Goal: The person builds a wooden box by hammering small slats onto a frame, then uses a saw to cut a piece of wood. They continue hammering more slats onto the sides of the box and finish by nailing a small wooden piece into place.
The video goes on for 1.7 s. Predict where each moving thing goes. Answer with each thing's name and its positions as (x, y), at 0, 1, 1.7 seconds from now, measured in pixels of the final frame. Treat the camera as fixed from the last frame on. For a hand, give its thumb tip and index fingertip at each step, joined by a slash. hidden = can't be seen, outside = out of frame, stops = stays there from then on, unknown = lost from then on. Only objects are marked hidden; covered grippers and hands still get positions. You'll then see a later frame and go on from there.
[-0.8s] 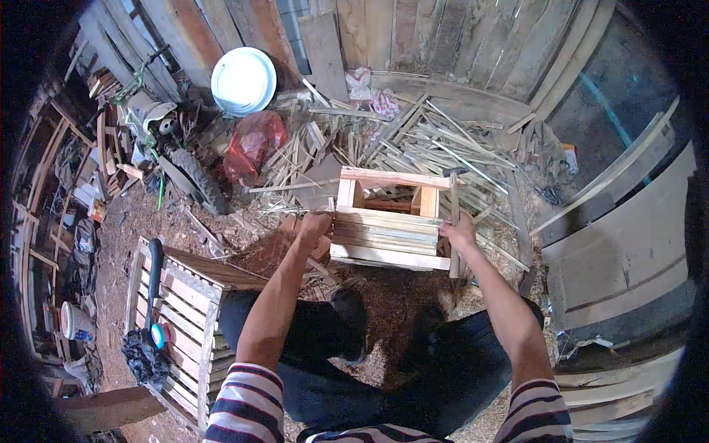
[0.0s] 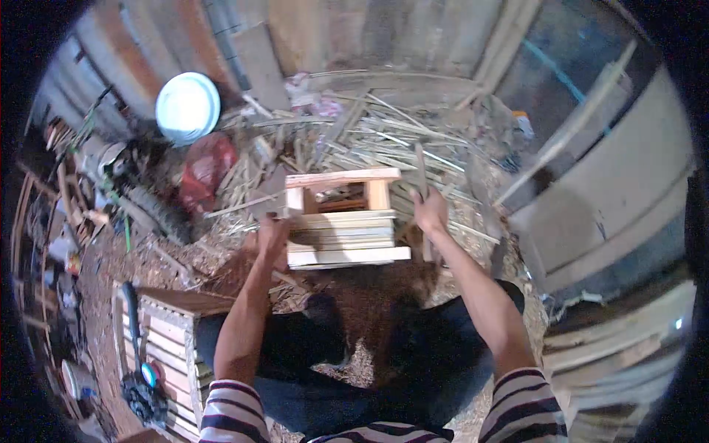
wooden-handled hammer: (423, 193) (464, 251) (456, 243)
left hand: (286, 218)/(280, 214) (440, 253)/(440, 255) (447, 254)/(448, 248)
right hand: (412, 190)/(424, 191) (459, 260)/(461, 258) (459, 259)/(460, 252)

